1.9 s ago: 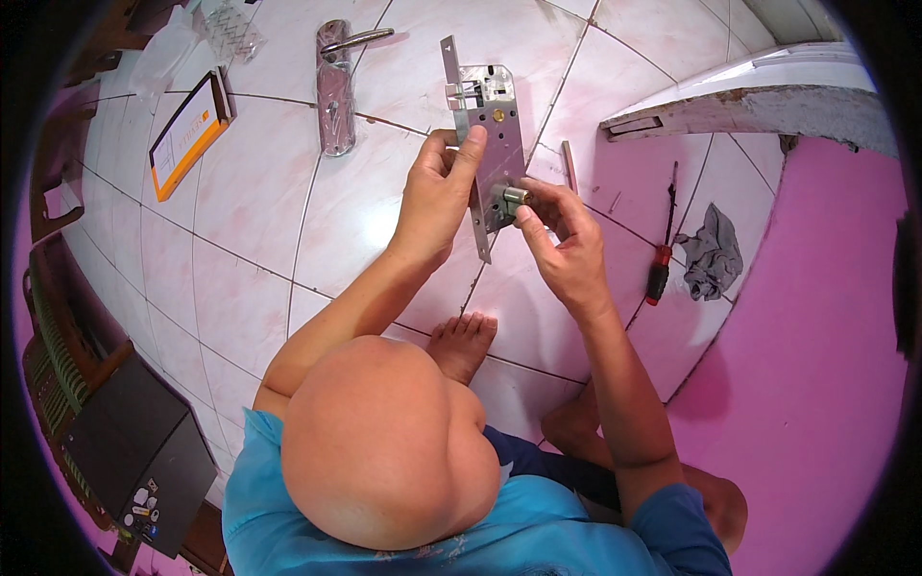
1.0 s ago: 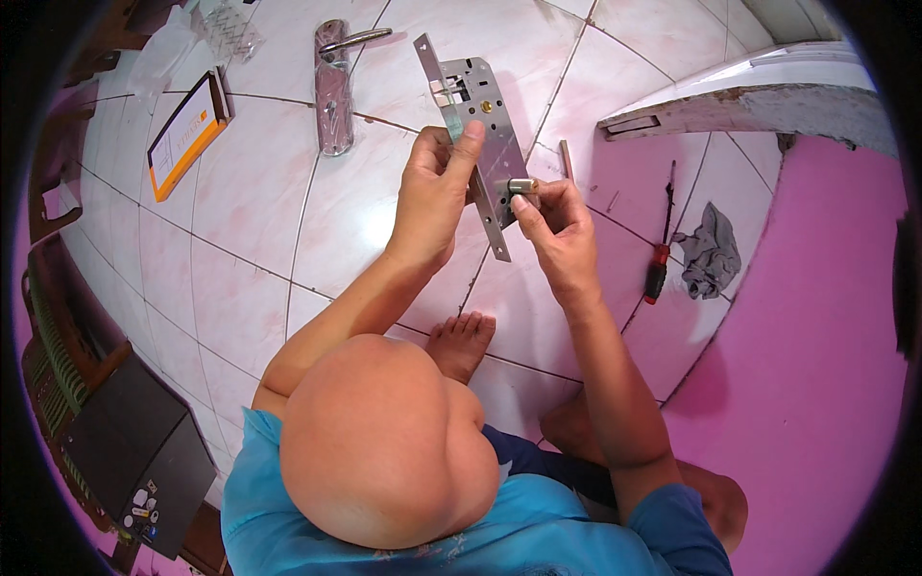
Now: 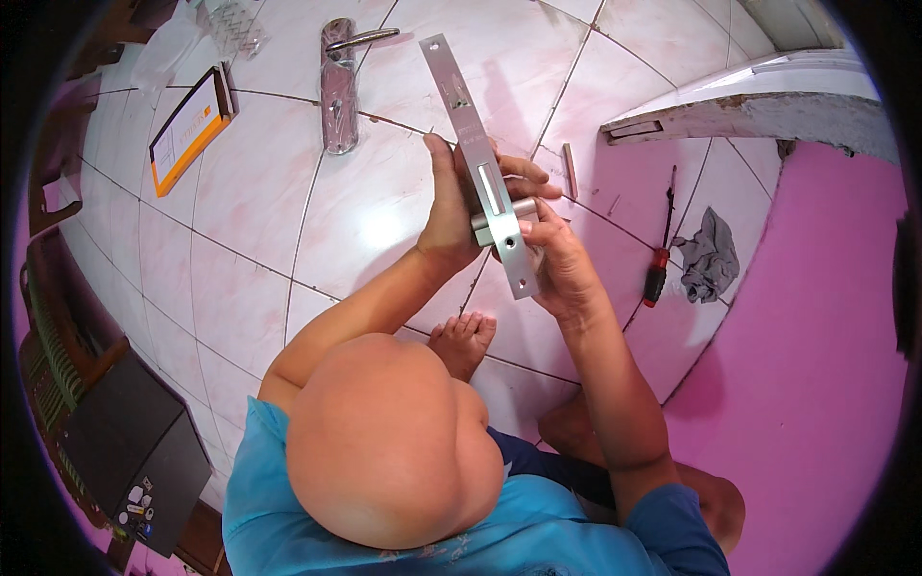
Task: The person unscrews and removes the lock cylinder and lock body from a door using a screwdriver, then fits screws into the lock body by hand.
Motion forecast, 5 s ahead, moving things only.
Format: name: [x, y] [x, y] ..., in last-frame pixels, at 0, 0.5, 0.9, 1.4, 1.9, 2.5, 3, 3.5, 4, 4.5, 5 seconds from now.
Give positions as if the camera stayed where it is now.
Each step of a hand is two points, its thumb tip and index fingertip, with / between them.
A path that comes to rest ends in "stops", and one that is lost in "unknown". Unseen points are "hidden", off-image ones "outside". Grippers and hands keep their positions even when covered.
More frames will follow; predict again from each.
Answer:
metal mortise lock body: [480, 163] [452, 160] [451, 155] [436, 157] [426, 155] [435, 156] [442, 154] [450, 151] [450, 148] [458, 145] [463, 140]
metal lock cylinder: [507, 219] [484, 213] [478, 207] [464, 211] [457, 209] [465, 209] stops
long silver screw: [615, 204] [615, 204] [615, 204] [615, 204] [618, 205] [622, 205] [573, 188] [499, 238] [492, 233] [477, 231] [464, 224]
left hand: [416, 134]/[503, 152] [429, 130]/[477, 150] [412, 121]/[479, 157] [405, 128]/[462, 147] [404, 124]/[453, 145] [411, 124]/[461, 146] [416, 122]/[466, 142] [409, 115]/[475, 170] [411, 110]/[479, 168] [420, 111]/[484, 171] [427, 108]/[478, 132]
right hand: [518, 224]/[510, 194] [518, 208]/[504, 204] [518, 214]/[504, 228] [490, 246]/[488, 250] [625, 209]/[635, 214] [616, 207]/[619, 212] [580, 198]/[573, 196] [533, 239]/[518, 227] [523, 247]/[527, 216] [514, 251]/[518, 233] [512, 241]/[512, 223]

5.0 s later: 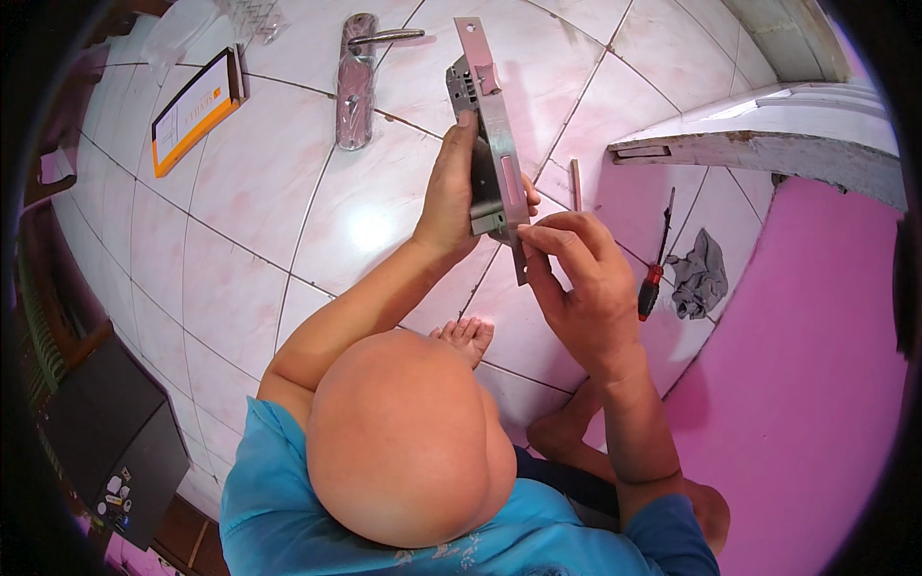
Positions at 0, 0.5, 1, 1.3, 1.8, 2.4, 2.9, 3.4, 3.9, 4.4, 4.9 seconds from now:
long silver screw: [516, 230] [524, 231] [529, 228] [535, 226] [541, 228] [536, 227] [541, 230] [543, 228] [560, 228] [576, 222] [585, 220]
left hand: [458, 113]/[502, 142] [463, 114]/[498, 141] [465, 114]/[503, 141] [461, 115]/[496, 139] [471, 115]/[494, 137] [470, 114]/[491, 135] [480, 116]/[489, 136] [479, 115]/[490, 135] [467, 111]/[482, 130] [449, 108]/[487, 139] [465, 116]/[492, 144]
right hand: [532, 250]/[537, 233] [541, 247]/[546, 235] [546, 251]/[552, 235] [552, 245]/[561, 231] [553, 248]/[564, 234] [553, 243]/[557, 228] [555, 243]/[563, 233] [549, 242]/[561, 231] [577, 236]/[591, 230] [591, 220]/[592, 220] [592, 220]/[592, 219]

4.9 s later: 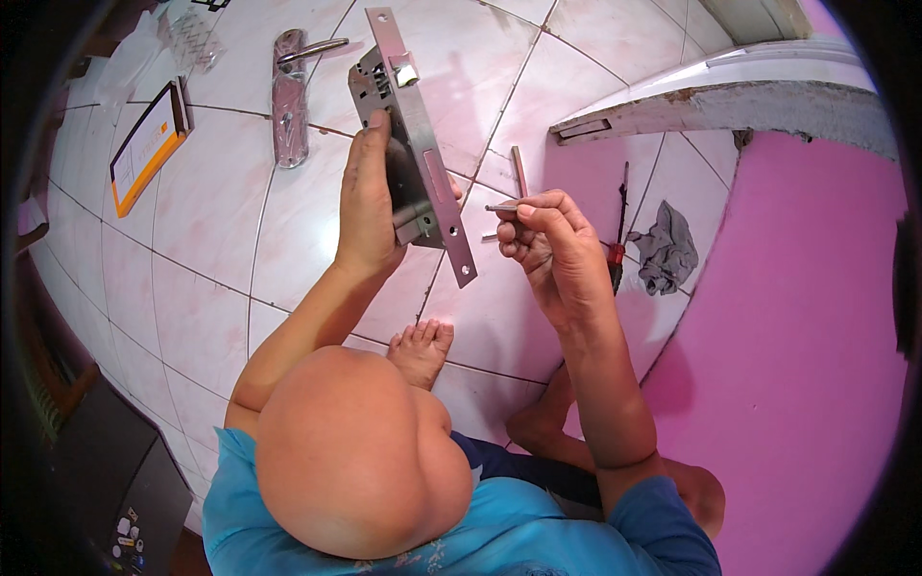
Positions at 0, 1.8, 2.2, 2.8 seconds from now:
long silver screw: [503, 209] [483, 204] stops

